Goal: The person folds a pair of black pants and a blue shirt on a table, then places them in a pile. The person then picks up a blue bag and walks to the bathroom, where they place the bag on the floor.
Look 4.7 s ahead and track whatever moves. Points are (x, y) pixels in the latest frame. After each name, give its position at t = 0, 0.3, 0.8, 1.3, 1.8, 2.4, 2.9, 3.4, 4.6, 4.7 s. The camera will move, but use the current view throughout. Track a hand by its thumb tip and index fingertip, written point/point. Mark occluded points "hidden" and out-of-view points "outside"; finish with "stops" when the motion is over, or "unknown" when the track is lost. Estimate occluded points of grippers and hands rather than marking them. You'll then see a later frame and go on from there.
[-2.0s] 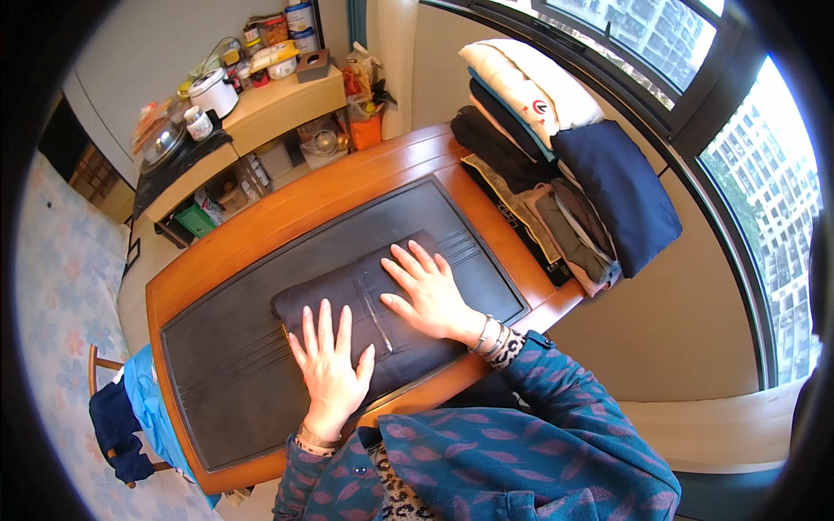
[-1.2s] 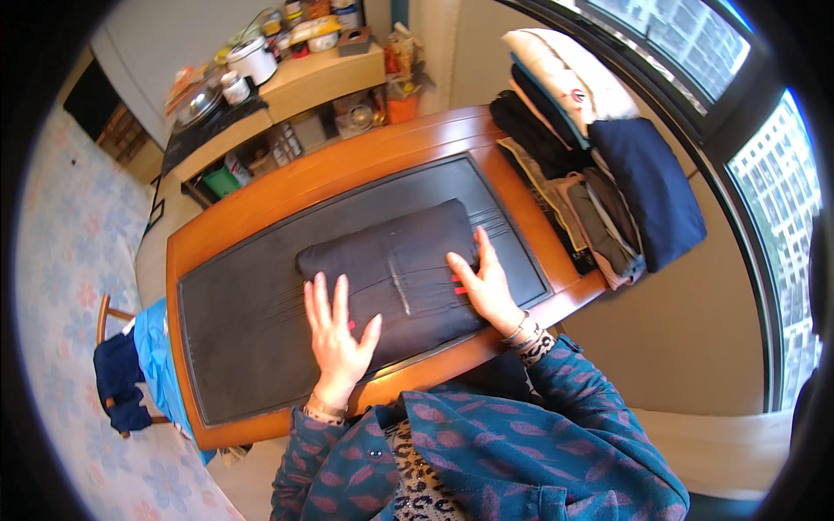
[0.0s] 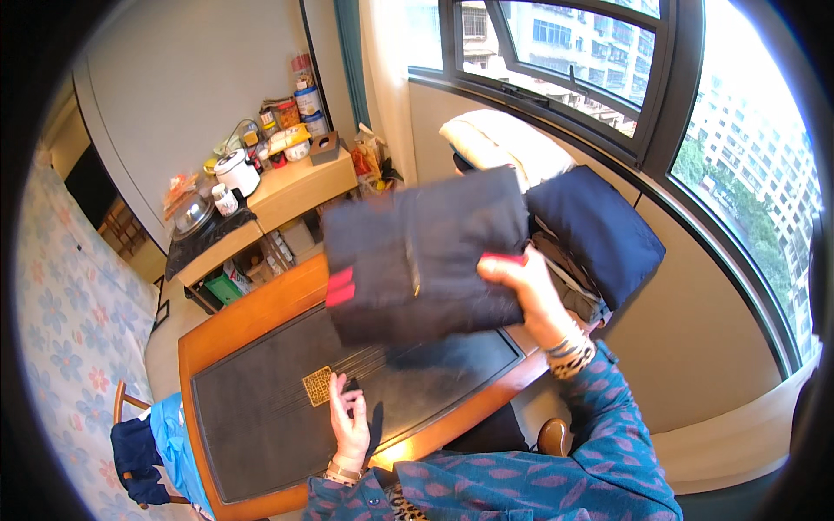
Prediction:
folded black pants with red stripes: (425, 258) (501, 97) (510, 129) (509, 128) (492, 136) stops
light blue button-up shirt: (175, 445) (175, 445) (175, 445) (175, 445) (175, 445) (177, 461) (226, 443) (249, 437) (265, 421) (265, 420)
left hand: (360, 398)/(329, 373) (365, 397)/(332, 373) (371, 402)/(339, 372) (376, 399)/(345, 366) (285, 401)/(251, 384) (204, 489)/(205, 491) (336, 418)/(335, 420) (383, 423)/(371, 413) (372, 432)/(360, 427) (373, 432)/(361, 427)
right hand: (485, 265)/(482, 240) (548, 115)/(544, 112) (544, 137)/(551, 147) (546, 135)/(583, 149) (453, 225)/(454, 204) (361, 409)/(348, 391) (360, 419)/(337, 386) (363, 403)/(355, 396) (368, 361)/(364, 358) (368, 361)/(364, 358)

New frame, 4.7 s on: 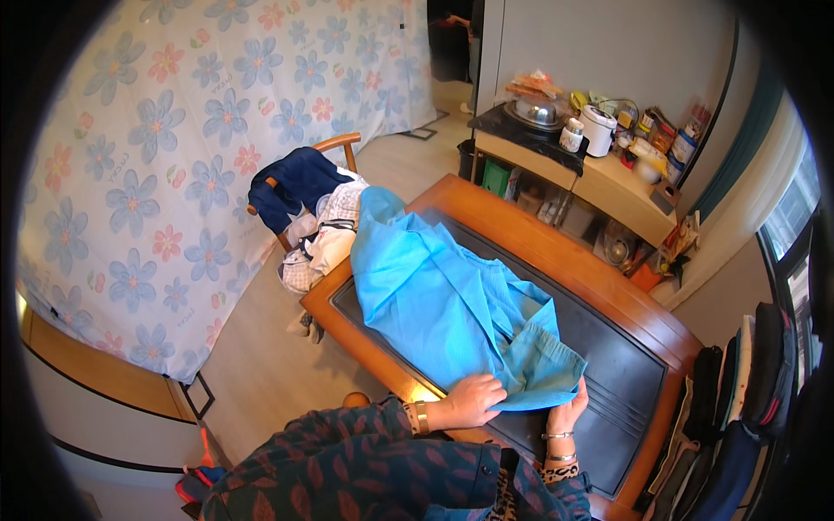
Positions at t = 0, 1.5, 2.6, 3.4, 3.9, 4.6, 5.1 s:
light blue button-up shirt: (450, 307) (449, 302) (450, 302) (497, 319) (500, 317) (541, 345) (528, 332)
right hand: (564, 378)/(562, 371) (567, 377)/(563, 374) (566, 377)/(563, 372) (637, 394)/(643, 386) (545, 381)/(557, 368) (632, 385)/(636, 383) (582, 387)/(586, 381)

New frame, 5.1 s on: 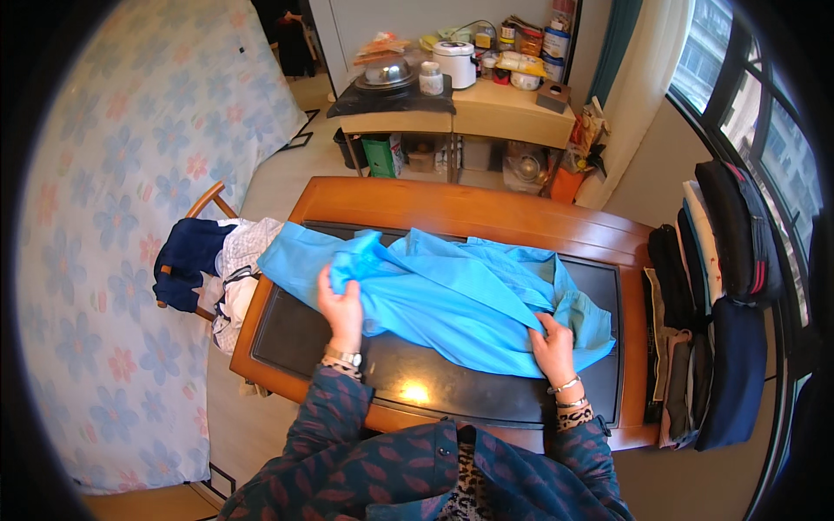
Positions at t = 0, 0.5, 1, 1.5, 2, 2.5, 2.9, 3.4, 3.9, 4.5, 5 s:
light blue button-up shirt: (450, 297) (430, 311) (402, 318) (388, 321) (398, 318) (448, 321) (424, 312) (428, 305) (488, 308) (492, 319) (486, 316)
left hand: (357, 284)/(342, 265) (271, 317)/(247, 296) (445, 365)/(446, 326) (463, 385)/(450, 369) (470, 382)/(459, 369) (472, 380)/(460, 371) (472, 376)/(459, 368) (472, 375)/(460, 368) (466, 373)/(451, 369) (381, 330)/(371, 327) (420, 315)/(410, 288)
right hand: (530, 328)/(533, 320) (506, 341)/(507, 335) (526, 326)/(540, 300) (484, 327)/(497, 301) (441, 304)/(445, 294) (611, 306)/(622, 297) (448, 293)/(453, 264) (449, 287)/(459, 280) (584, 258)/(583, 274) (556, 310)/(581, 281) (529, 312)/(544, 291)

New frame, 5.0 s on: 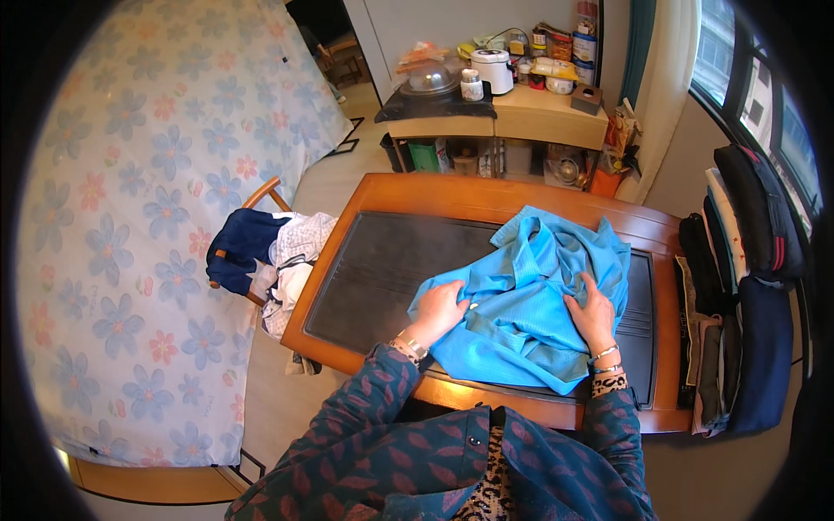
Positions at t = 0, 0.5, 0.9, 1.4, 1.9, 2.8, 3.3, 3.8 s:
light blue button-up shirt: (528, 300) (514, 297) (517, 301) (520, 299) (481, 304) (494, 310) (496, 307) (495, 313)
left hand: (466, 298)/(457, 273) (432, 285)/(426, 269) (439, 307)/(430, 295) (473, 267)/(470, 249) (354, 254)/(340, 226) (473, 297)/(463, 268) (459, 298)/(455, 293) (448, 257)/(458, 240)
right hand: (568, 297)/(582, 277) (566, 295)/(576, 285) (604, 286)/(618, 277) (578, 298)/(598, 272) (576, 293)/(594, 274) (671, 306)/(673, 311) (616, 280)/(618, 278) (583, 317)/(611, 293)

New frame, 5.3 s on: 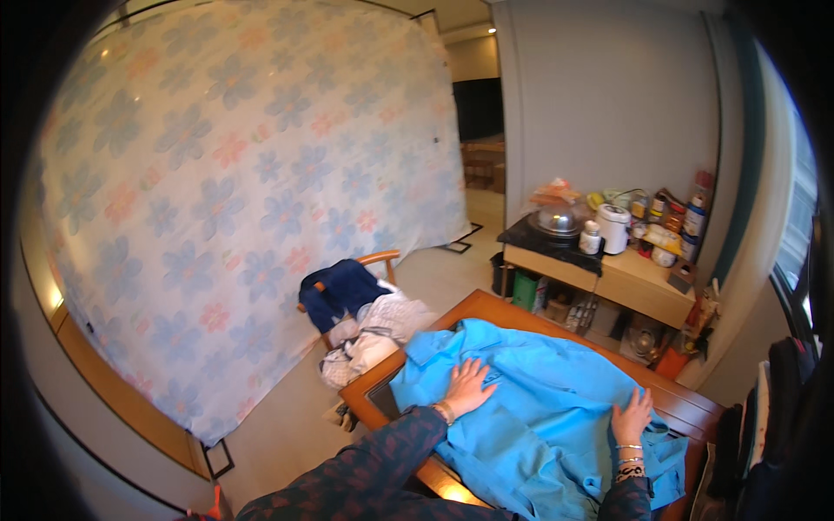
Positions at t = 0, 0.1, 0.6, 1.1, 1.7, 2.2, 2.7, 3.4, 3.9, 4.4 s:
light blue button-up shirt: (534, 417) (539, 418) (540, 427) (540, 427) (540, 427) (540, 427) (540, 427) (533, 436) (534, 416) (533, 422)
left hand: (493, 386)/(485, 366) (493, 386)/(484, 366) (488, 385)/(480, 364) (487, 385)/(479, 365) (479, 379)/(473, 360) (477, 374)/(470, 355) (478, 380)/(472, 360) (489, 385)/(480, 365) stops
right hand: (611, 412)/(633, 389) (603, 420)/(624, 399) (588, 446)/(606, 429) (589, 445)/(605, 430) (582, 442)/(599, 428) (579, 437)/(595, 423) (585, 444)/(600, 430) (620, 466)/(638, 452) (651, 430)/(675, 406) (665, 457)/(670, 450)

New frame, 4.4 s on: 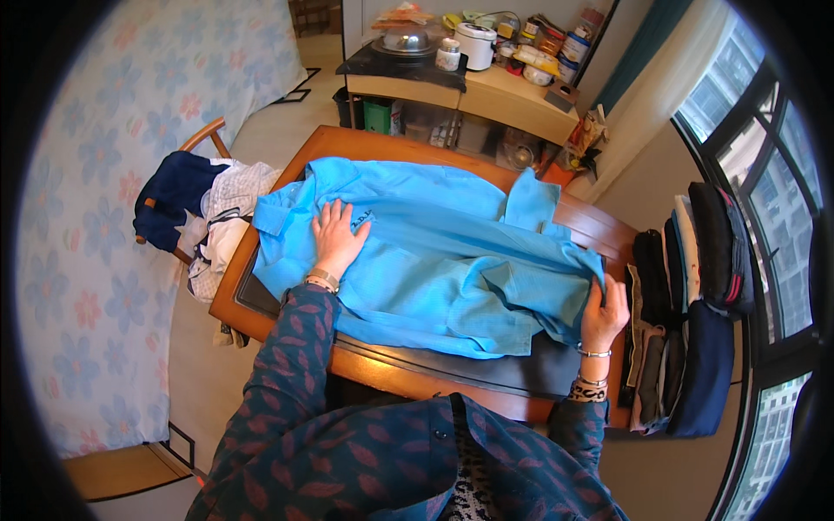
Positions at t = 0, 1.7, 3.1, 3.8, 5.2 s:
light blue button-up shirt: (430, 258) (439, 279) (435, 275) (425, 278) (439, 291)
left hand: (367, 225)/(348, 206) (360, 226)/(342, 206) (362, 224)/(344, 206) (330, 296)/(323, 286) (342, 222)/(329, 202)
right hand: (595, 282)/(599, 275) (564, 332)/(558, 323) (566, 340)/(567, 322) (528, 353)/(526, 348) (509, 311)/(524, 286)

